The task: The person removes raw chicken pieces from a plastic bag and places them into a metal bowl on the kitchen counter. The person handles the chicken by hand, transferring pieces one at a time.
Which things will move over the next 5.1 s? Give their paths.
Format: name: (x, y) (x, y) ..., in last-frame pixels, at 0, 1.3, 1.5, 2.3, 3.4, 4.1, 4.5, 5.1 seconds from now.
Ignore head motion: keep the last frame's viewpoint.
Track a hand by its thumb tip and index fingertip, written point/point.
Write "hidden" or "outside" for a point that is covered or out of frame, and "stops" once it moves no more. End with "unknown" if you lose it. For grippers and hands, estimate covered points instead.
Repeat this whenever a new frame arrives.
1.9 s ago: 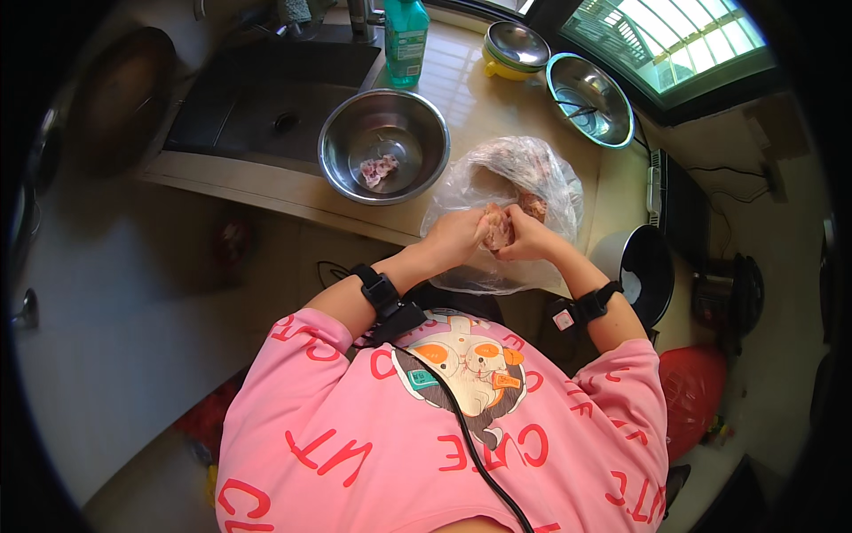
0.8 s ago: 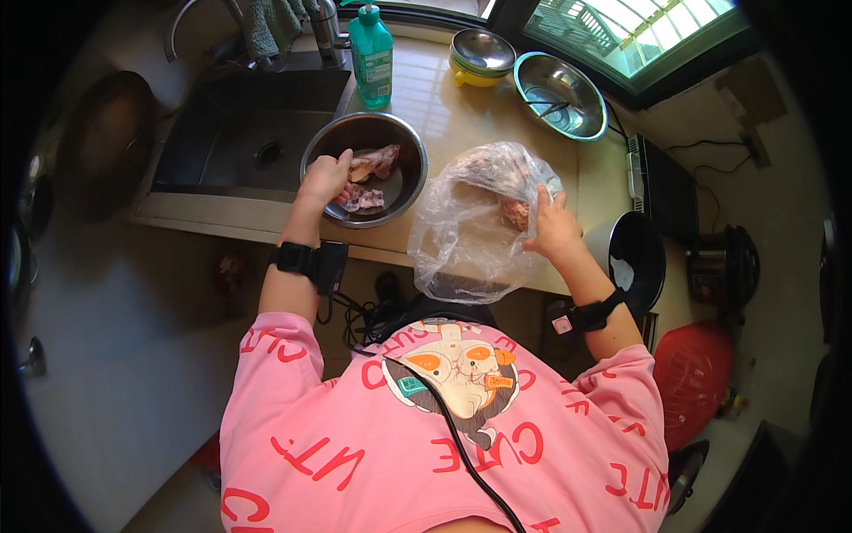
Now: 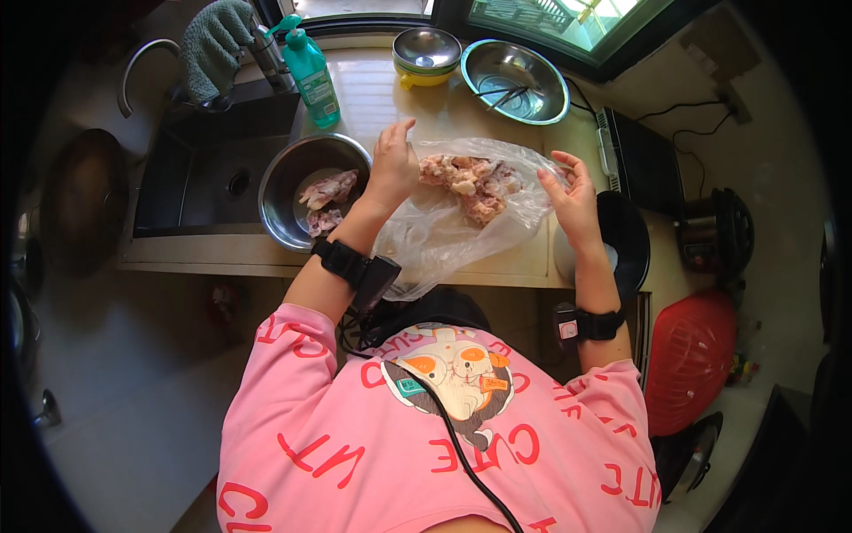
clear plastic bag of raw chicken: (463, 203) (459, 214) (460, 213) (469, 223) (479, 239) (490, 219) (491, 222) (481, 217)
left hand: (411, 141)/(410, 117) (428, 179)/(416, 182) (427, 169)/(402, 152) (466, 206)/(445, 170) (477, 255)/(479, 232) (471, 246)/(477, 219) (469, 248)/(476, 225) (451, 244)/(456, 236)
right hand: (538, 171)/(550, 151) (490, 185)/(475, 165) (505, 193)/(491, 164) (498, 209)/(484, 172) (499, 220)/(481, 196) (495, 221)/(481, 206) (494, 221)/(482, 205) (500, 228)/(483, 219)

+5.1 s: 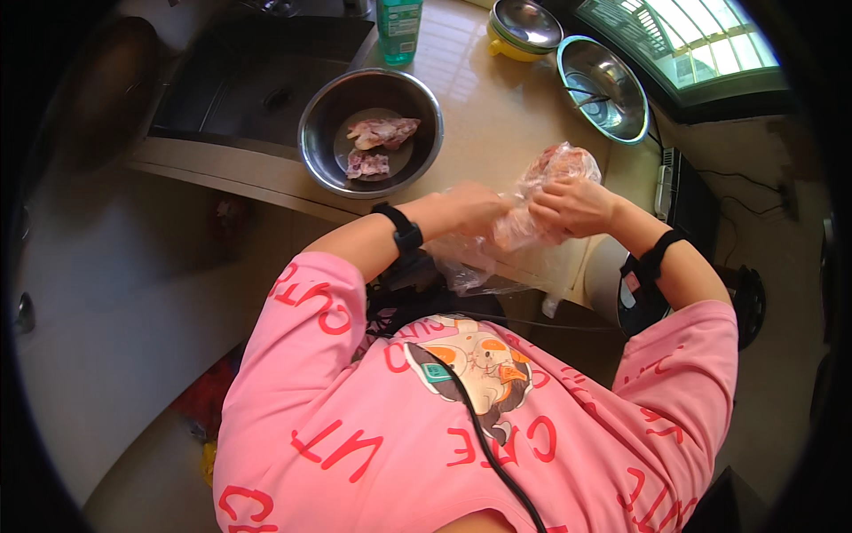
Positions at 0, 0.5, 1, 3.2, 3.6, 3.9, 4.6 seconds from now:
clear plastic bag of raw chicken: (531, 211) (523, 197) (513, 194) (510, 173) (514, 176) (488, 189) (490, 191)
small raw chicken chunk: hidden hidden hidden (382, 140) (401, 144) stops
thin raw chicken strip: hidden hidden hidden (479, 206) (486, 217) (443, 167) (367, 171)
left hand: (492, 227)/(500, 221) (507, 231)/(520, 222) (484, 212)/(490, 213) (454, 226)/(450, 224) (467, 224)/(464, 215) (413, 183)/(412, 168) (352, 166)/(346, 144)
right hand: (549, 229)/(535, 214) (527, 177)/(515, 173) (494, 170)/(484, 157) (393, 157)/(399, 132) (416, 146)/(418, 116) (513, 224)/(509, 213) (501, 253)/(502, 237)

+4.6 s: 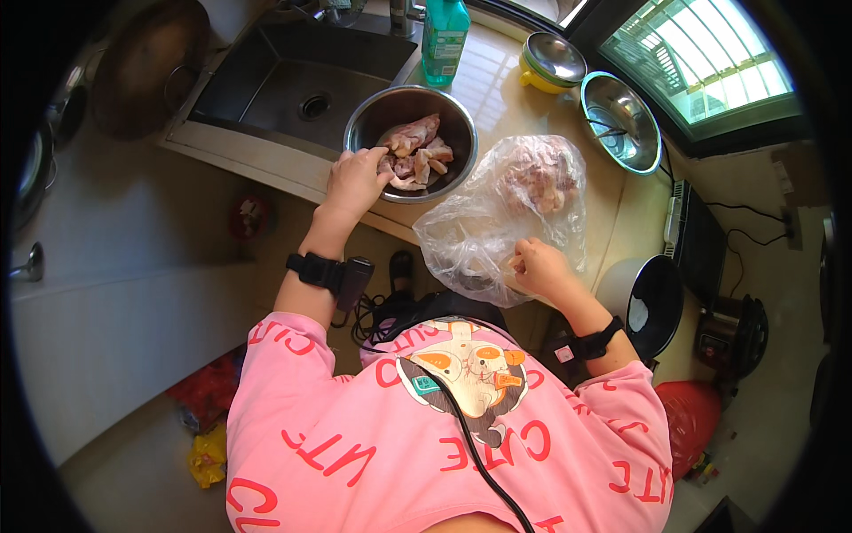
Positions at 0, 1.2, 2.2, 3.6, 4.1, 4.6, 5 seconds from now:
clear plastic bag of raw chicken: (513, 211) (537, 204) (520, 204) (531, 212) (534, 207) (532, 210) (536, 214)
left hand: (390, 173)/(386, 152) (488, 233)/(515, 150) (485, 235)/(487, 237) (536, 219)/(523, 198) (526, 213)/(520, 195) (521, 215)/(518, 206) (513, 219)/(518, 217)
right hand: (518, 270)/(521, 254) (612, 223)/(621, 170) (550, 184)/(577, 178) (568, 196)/(552, 192) (553, 204)/(541, 203) (545, 215)/(530, 209) (563, 214)/(551, 205)

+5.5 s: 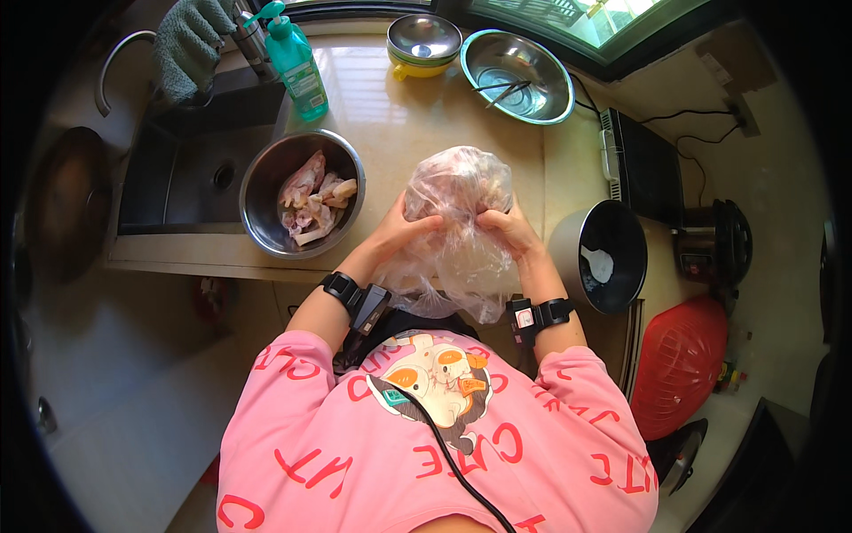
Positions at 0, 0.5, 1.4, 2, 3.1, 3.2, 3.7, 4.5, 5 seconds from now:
clear plastic bag of raw chicken: (455, 213) (455, 221) (457, 223) (482, 196) (490, 217) (494, 212) (491, 203) (496, 192) (501, 191)
left hand: (439, 219)/(430, 187) (431, 236)/(445, 206) (441, 238)/(450, 209) (460, 212)/(435, 145) (453, 241)/(466, 192) (452, 234)/(458, 196) (444, 225)/(453, 194) (472, 224)/(460, 208) (455, 218)/(458, 202)
right hand: (480, 216)/(478, 192) (480, 219)/(476, 193) (484, 225)/(478, 198) (497, 202)/(504, 158) (462, 224)/(466, 195) (458, 226)/(463, 196) (455, 228)/(457, 198) (475, 219)/(478, 196) (474, 218)/(479, 182)

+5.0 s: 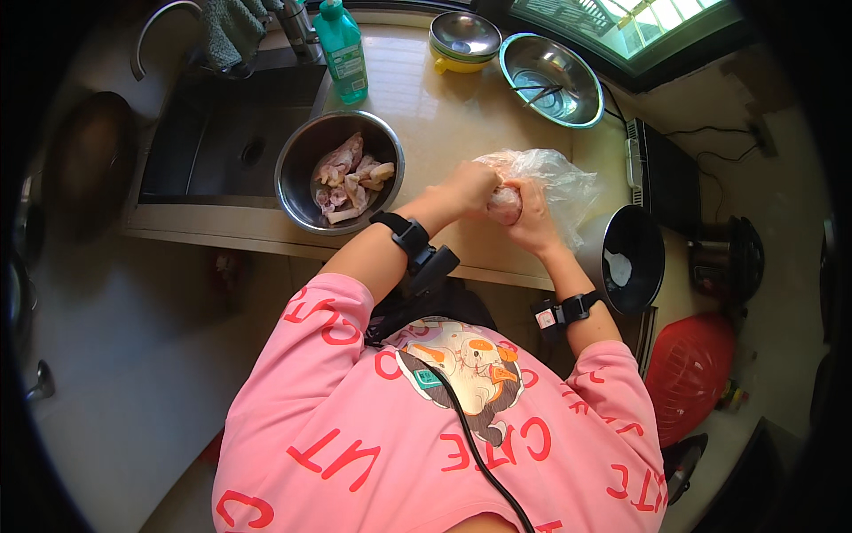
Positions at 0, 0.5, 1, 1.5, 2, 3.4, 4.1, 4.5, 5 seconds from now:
clear plastic bag of raw chicken: (532, 188) (511, 186) (512, 190) (502, 184) (489, 208) (522, 199) (526, 193) (518, 199) (514, 223)
left hand: (487, 209)/(490, 195) (482, 187)/(484, 172) (461, 197)/(463, 193) (444, 193)/(459, 197) (447, 205)/(459, 202) (504, 217)/(493, 172) (529, 204)/(519, 192) (528, 202)/(513, 187) (515, 215)/(513, 189)
right hand: (504, 212)/(513, 177) (513, 199)/(518, 174) (494, 219)/(500, 192) (472, 254)/(480, 226) (555, 209)/(520, 210) (528, 180)/(537, 174) (533, 198)/(545, 186) (530, 207)/(526, 199) (520, 257)/(513, 228)

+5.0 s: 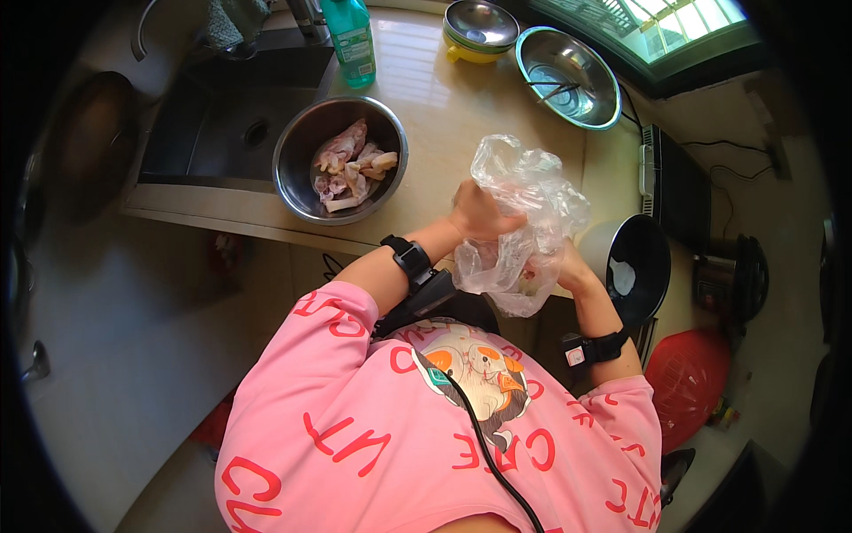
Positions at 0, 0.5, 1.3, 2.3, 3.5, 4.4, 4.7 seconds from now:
clear plastic bag of raw chicken: (519, 224) (519, 226) (507, 195) (513, 186) (502, 182) (515, 184) (514, 189)
left hand: (521, 216)/(520, 189) (519, 209)/(522, 193) (504, 205)/(504, 181) (510, 199)/(500, 182) (496, 176)/(492, 156) (508, 195)/(495, 180) (511, 198)/(496, 182)
right hand: (523, 261)/(518, 229) (521, 260)/(516, 231) (528, 225)/(520, 193) (527, 199)/(536, 189) (506, 195)/(537, 180) (524, 178)/(538, 174) (531, 186)/(531, 184)

